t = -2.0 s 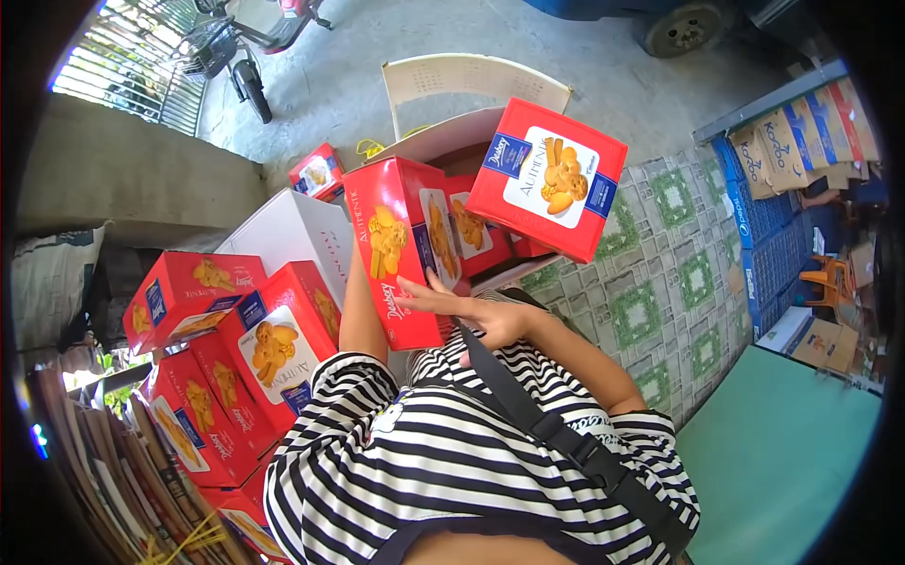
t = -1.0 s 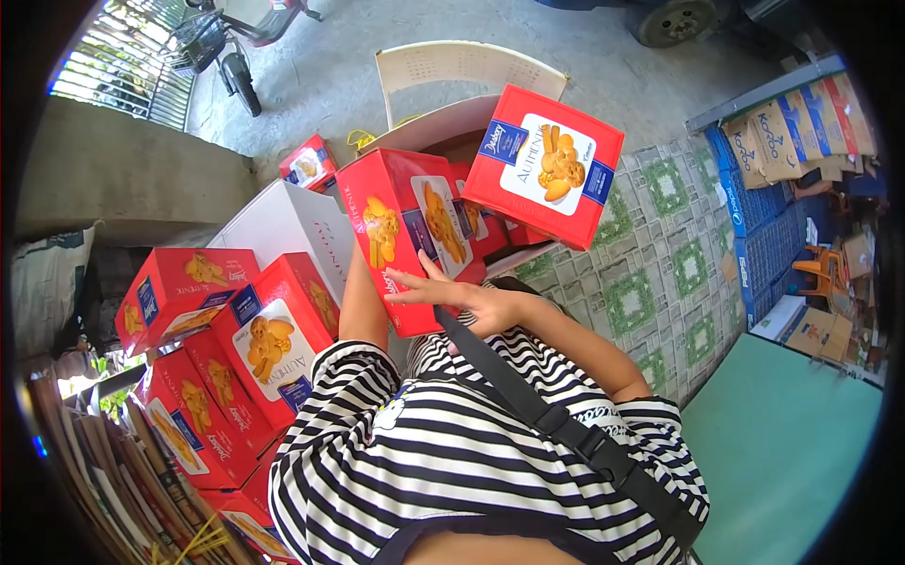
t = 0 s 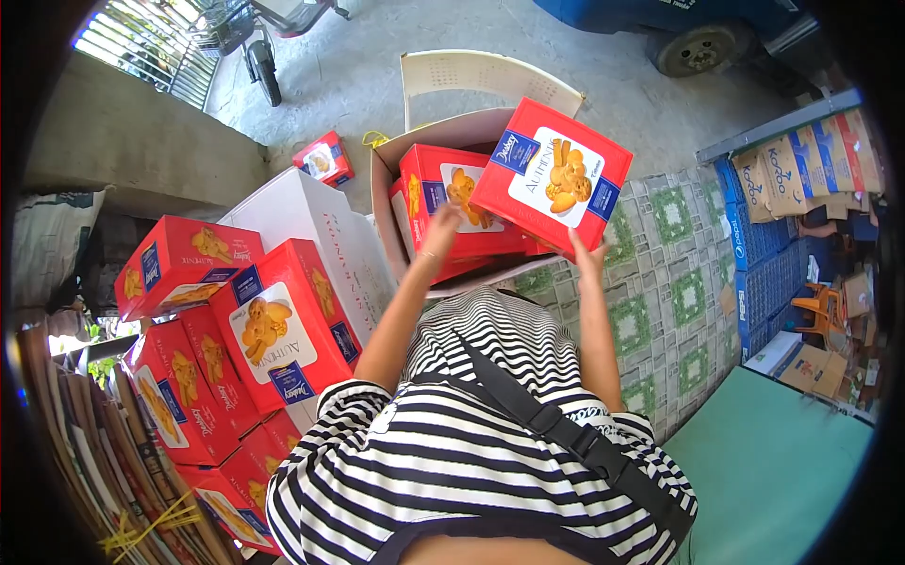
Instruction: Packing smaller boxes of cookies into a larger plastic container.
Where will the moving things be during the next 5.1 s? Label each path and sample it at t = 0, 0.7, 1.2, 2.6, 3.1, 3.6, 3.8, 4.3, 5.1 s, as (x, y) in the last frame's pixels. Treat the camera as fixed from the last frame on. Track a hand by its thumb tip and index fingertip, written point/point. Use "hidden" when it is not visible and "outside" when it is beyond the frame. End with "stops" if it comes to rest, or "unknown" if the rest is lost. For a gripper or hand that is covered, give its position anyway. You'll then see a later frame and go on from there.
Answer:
red Desbory cookie box: (553, 177) (468, 183) (455, 198) stops
red Desbory cookie box: (280, 325) (280, 325) (280, 325) (311, 359) (341, 334) (415, 203) (469, 187) (486, 195) (480, 196)
left hand: (461, 214)/(456, 202) (421, 229)/(427, 228) (367, 249)/(368, 241) (390, 360)/(354, 372) (368, 408)/(361, 409) (399, 304)/(372, 301) (411, 278)/(391, 265) (461, 274)/(422, 225) (497, 190)/(484, 166)
right hand: (574, 228)/(596, 230) (512, 291)/(508, 231) (486, 315)/(469, 280) (371, 330)/(376, 310) (407, 299)/(411, 282) (518, 180)/(501, 180) (556, 197)/(537, 201) (541, 242)/(554, 236) (536, 202)/(550, 191)

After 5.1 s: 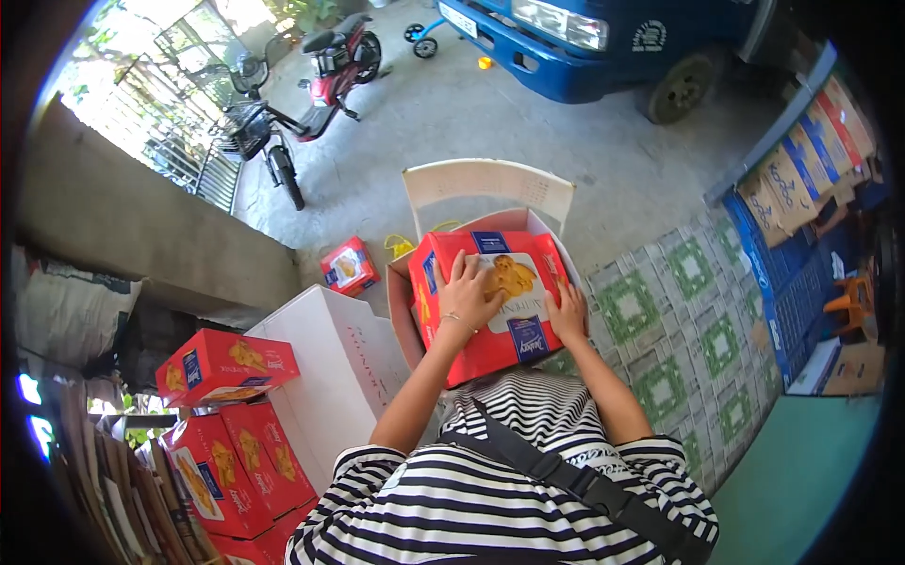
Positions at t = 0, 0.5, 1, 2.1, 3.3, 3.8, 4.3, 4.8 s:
red Desbory cookie box: (468, 301) (468, 301) (468, 301) (468, 301) (468, 301) (468, 301) (472, 299) (444, 324)
red Desbory cookie box: (488, 301) (490, 295) (488, 288) (482, 376) (376, 526) stops
left hand: (502, 293)/(489, 271) (498, 283)/(482, 268) (461, 270)/(417, 252) (429, 402)/(388, 394) (382, 547)/(373, 547) (386, 516)/(351, 533) (474, 347)/(457, 349) (478, 389)/(460, 384)
right hand: (546, 294)/(559, 280) (546, 289)/(556, 282) (547, 296)/(551, 280) (555, 340)/(545, 331) (361, 457)/(359, 445) (505, 359)/(499, 366) (530, 328)/(514, 359) (518, 334)/(497, 353)

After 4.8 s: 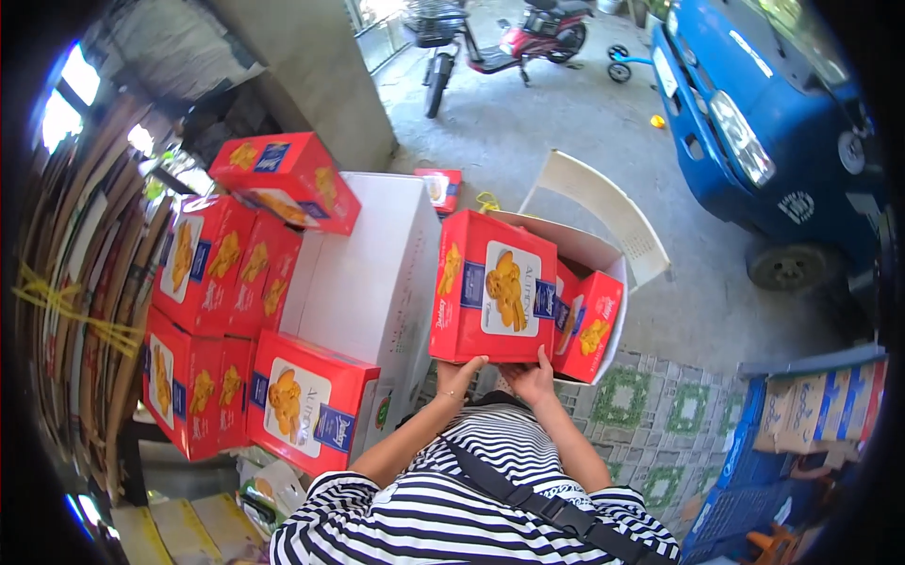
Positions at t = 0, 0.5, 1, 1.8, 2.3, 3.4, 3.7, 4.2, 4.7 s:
red Desbory cookie box: (498, 290) (395, 283) (359, 288) (341, 288) stops
red Desbory cookie box: (287, 181) (287, 181) (287, 181) (287, 181) (287, 181) (294, 161) (276, 164) (266, 172) (277, 174)
left hand: (484, 359)/(472, 346) (423, 377)/(419, 361) (423, 358)/(440, 348) (266, 293)/(254, 249) (354, 334)/(325, 294) (371, 353)/(340, 329) (362, 351)/(334, 325) (353, 357)/(336, 327) (347, 352)/(326, 332)
right hand: (545, 343)/(514, 346) (492, 298)/(474, 290) (449, 257)/(439, 246) (412, 252)/(411, 215) (423, 234)/(421, 221) (318, 137)/(334, 97) (297, 147)/(307, 105) (293, 192)/(288, 153) (316, 151)/(313, 124)

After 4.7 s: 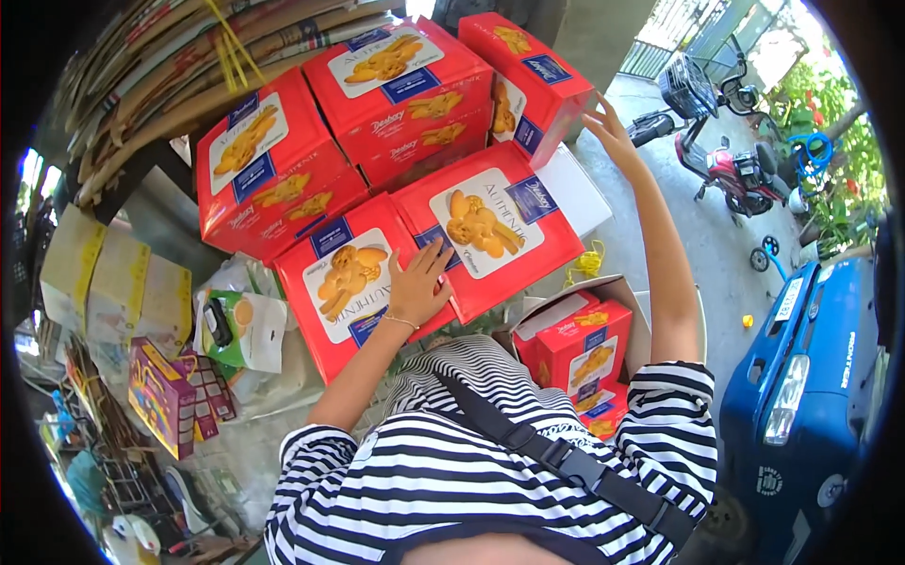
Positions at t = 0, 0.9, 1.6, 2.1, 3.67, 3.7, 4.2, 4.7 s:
red Desbory cookie box: (488, 226) (465, 228) (474, 228) (487, 235) stops
left hand: (447, 283)/(446, 251) (430, 276)/(422, 248) (469, 302)/(483, 262) (517, 310)/(525, 270) (808, 447)/(874, 349) (811, 447)/(876, 348) unknown
right hand: (587, 119)/(596, 93) (530, 249)/(543, 204) (551, 396)/(578, 400) (572, 421)/(603, 443) stops

